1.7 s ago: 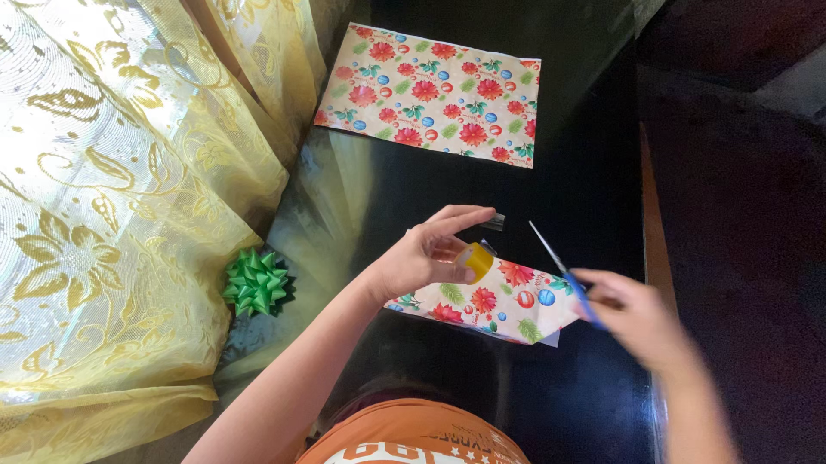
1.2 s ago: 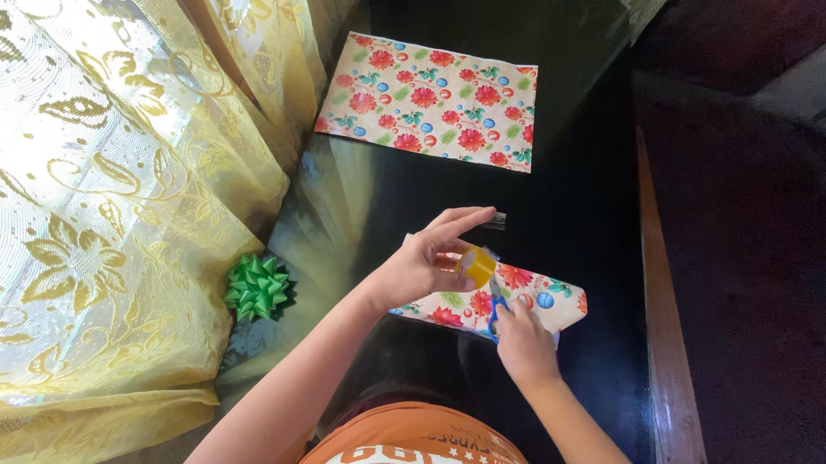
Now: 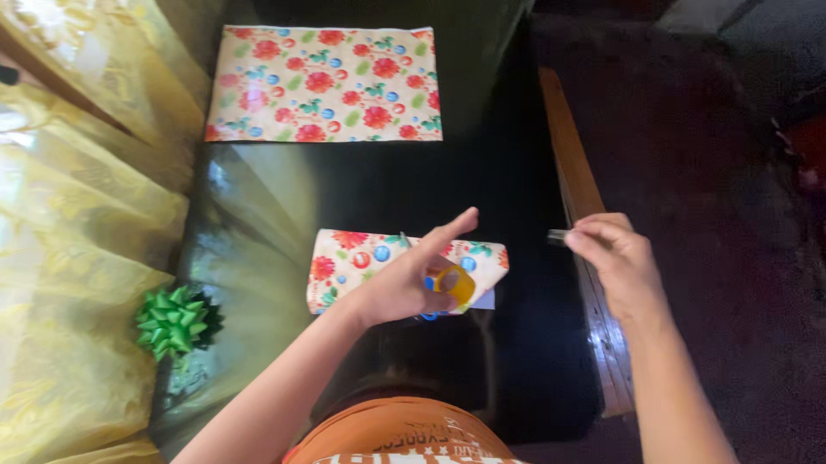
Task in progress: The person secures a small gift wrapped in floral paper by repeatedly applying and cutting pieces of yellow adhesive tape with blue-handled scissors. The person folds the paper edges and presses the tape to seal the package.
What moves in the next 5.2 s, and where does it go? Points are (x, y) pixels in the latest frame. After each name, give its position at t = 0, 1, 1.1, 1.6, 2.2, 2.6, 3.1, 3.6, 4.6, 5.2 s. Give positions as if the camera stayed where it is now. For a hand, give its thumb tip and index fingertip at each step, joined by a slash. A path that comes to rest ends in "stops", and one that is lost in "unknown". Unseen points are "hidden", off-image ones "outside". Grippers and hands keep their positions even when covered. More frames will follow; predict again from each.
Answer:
yellow tape roll: (454, 286) (460, 269) (460, 267) (471, 268) (474, 266) (470, 266) (440, 277) (423, 290) (433, 298) (429, 298)
small piece of clear tape: (558, 236) (578, 267) (577, 265) (583, 260) stops
left hand: (450, 310)/(471, 209) (457, 293)/(466, 197) (459, 292)/(465, 196) (464, 296)/(474, 200) (468, 293)/(479, 201) (462, 294)/(473, 197) (442, 307)/(423, 194) (430, 315)/(420, 216) (435, 323)/(444, 269) (432, 314)/(442, 280)
right hand: (570, 242)/(570, 237) (573, 273)/(578, 276) (573, 270)/(577, 273) (579, 266)/(578, 269) (572, 271)/(576, 270) (586, 248)/(590, 242) (473, 262)/(462, 243) (447, 279)/(451, 274) (460, 260)/(470, 263) (456, 264)/(464, 267)

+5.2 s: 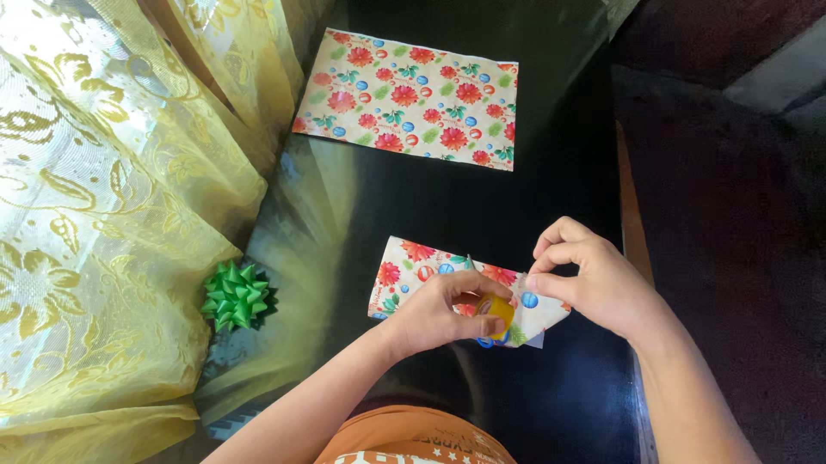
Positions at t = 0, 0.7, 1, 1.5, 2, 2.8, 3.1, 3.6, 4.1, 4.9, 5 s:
yellow tape roll: (496, 313) (491, 318) (490, 318) (471, 295) (468, 290) (452, 265) (460, 259) (476, 265) (481, 272) stops
blue-handled scissors: (483, 309) (483, 309) (483, 309) (483, 309) (486, 297) (552, 267) (573, 271) (562, 275) (556, 275) stops
left hand: (499, 329)/(510, 298) (492, 332)/(518, 286) (489, 334)/(515, 286) (471, 306)/(487, 255) (470, 302)/(482, 250) (454, 273)/(465, 226) (464, 266)/(475, 218) (478, 271)/(493, 224) (482, 277)/(501, 230) stops
right hand: (527, 286)/(533, 290) (521, 287)/(526, 286) (519, 285)/(523, 282) (490, 315)/(499, 313) (483, 326)/(496, 305) (561, 295)/(551, 274) (607, 289)/(573, 274) (585, 294)/(564, 277) (581, 294)/(561, 277) stops

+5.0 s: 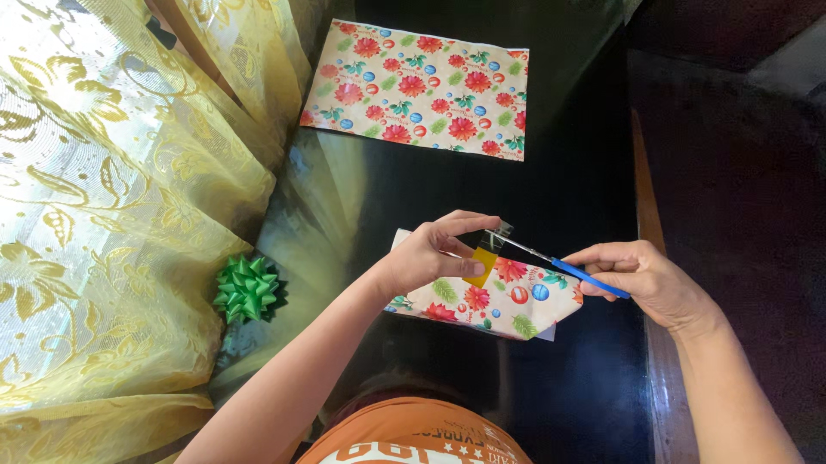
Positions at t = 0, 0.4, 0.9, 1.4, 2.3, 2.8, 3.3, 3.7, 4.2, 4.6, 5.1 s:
yellow tape roll: (480, 266) (478, 267) (457, 265) (476, 276) (498, 287) (513, 296) (514, 315) (515, 311) (513, 296) (516, 290) (516, 288)
blue-handled scissors: (556, 263) (555, 266) (499, 285) stops
small piece of clear tape: hidden (500, 223) (473, 215) (496, 226) (528, 227) (546, 240) (628, 278) (641, 317) (628, 307) stops
left hand: (481, 271)/(501, 222) (479, 276)/(497, 218) (460, 273)/(470, 213) (480, 293)/(493, 221) (501, 305)/(514, 217) (510, 314)/(532, 227) (508, 331)/(536, 247) (510, 325)/(530, 241) (507, 311)/(521, 228) (511, 304)/(524, 225) (511, 303)/(526, 224)
right hand: (582, 282)/(564, 265) (583, 286)/(564, 270) (509, 308)/(510, 275) (518, 248)/(512, 239) (582, 246)/(578, 244) (538, 243)/(536, 241) (620, 286)/(617, 285) (637, 321)/(631, 324) (626, 312)/(620, 315) (616, 312)/(616, 314) (617, 314)/(618, 317)

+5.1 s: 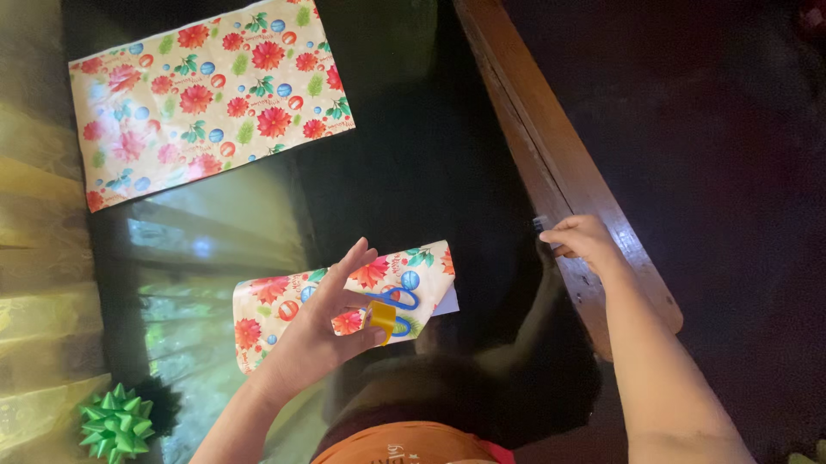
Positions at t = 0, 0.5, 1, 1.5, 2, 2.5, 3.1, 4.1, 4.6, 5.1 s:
yellow tape roll: (381, 321) (365, 335) (313, 384) (313, 380) (317, 373) (324, 375) (309, 366) (292, 353) (281, 325) (277, 325)
blue-handled scissors: (373, 299) (373, 299) (373, 299) (373, 299) (373, 299) (373, 299) (373, 299) (381, 300) (388, 295) (395, 273)
left hand: (383, 340)/(364, 240) (373, 360)/(336, 252) (334, 406)/(255, 287) (325, 418)/(275, 299) (321, 397)/(291, 303) (326, 398)/(320, 330) (317, 388)/(302, 310) (300, 374)/(281, 303) (290, 345)/(269, 277) (283, 343)/(267, 277)
right hand: (545, 239)/(548, 238) (566, 206)/(567, 197) (342, 334)/(341, 319) (326, 334)/(336, 320) (328, 316)/(338, 306) (337, 308)/(340, 295) (420, 295)/(420, 277) (428, 293)/(420, 266) (425, 300)/(423, 273) (423, 292)/(417, 256)

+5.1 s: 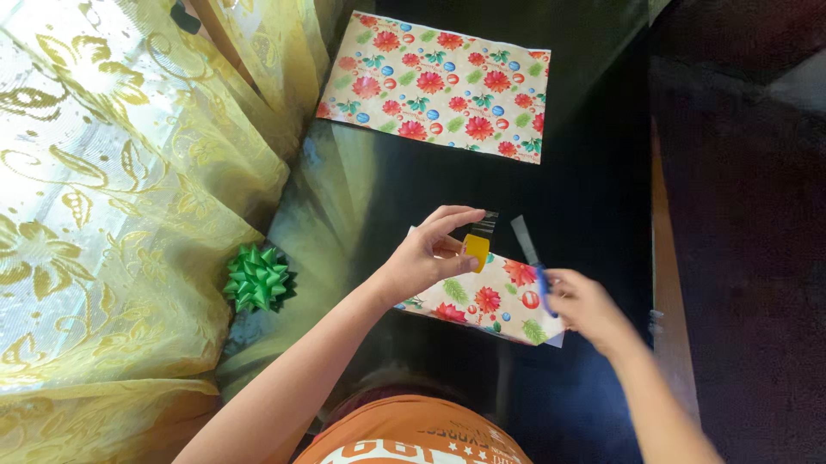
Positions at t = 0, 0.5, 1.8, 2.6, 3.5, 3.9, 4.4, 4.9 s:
yellow tape roll: (475, 251) (488, 262) (498, 273) (476, 263) (505, 285) (522, 289) (542, 305) (519, 286)
blue-handled scissors: (539, 272) (584, 282) (572, 279) (526, 289) stops
small piece of clear tape: hidden hidden (523, 240) (493, 221) (531, 240) (554, 248) (627, 256) (647, 297)
left hand: (478, 265)/(485, 215) (485, 276)/(502, 225) (495, 287)/(517, 233) (473, 277)/(486, 217) (501, 310)/(531, 237) (513, 313)/(546, 242) (531, 325)/(572, 253) (513, 306)/(532, 233)
right hand: (541, 302)/(539, 275) (613, 305)/(590, 289) (590, 307)/(575, 284) (536, 308)/(534, 287) (543, 247)/(543, 243) (574, 255)/(568, 248) (643, 265)/(638, 262) (652, 298)/(652, 304)

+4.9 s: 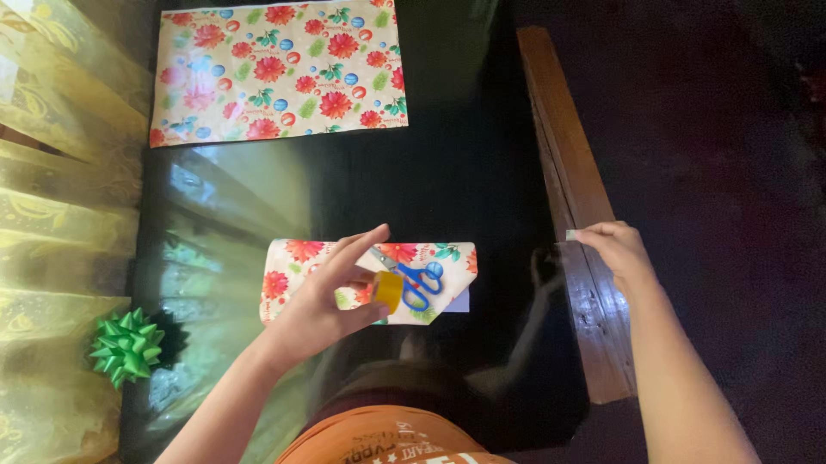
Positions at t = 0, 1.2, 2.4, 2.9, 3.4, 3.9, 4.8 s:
yellow tape roll: (386, 291) (390, 279) (360, 320) (363, 309) (358, 315) (341, 326) (327, 327)
small piece of clear tape: (570, 235) (557, 236) hidden hidden hidden hidden (480, 284)
left hand: (386, 314)/(386, 228) (388, 306)/(378, 212) (358, 352)/(356, 260) (360, 321)/(366, 284) (358, 323)/(366, 288) (350, 334)/(355, 279) (344, 352)/(319, 260)
right hand: (574, 235)/(578, 240) (559, 237)/(589, 224) (380, 291)/(391, 288) (373, 279)/(382, 276) (372, 277)/(382, 273) (377, 277)/(381, 272) (365, 296)/(363, 290)

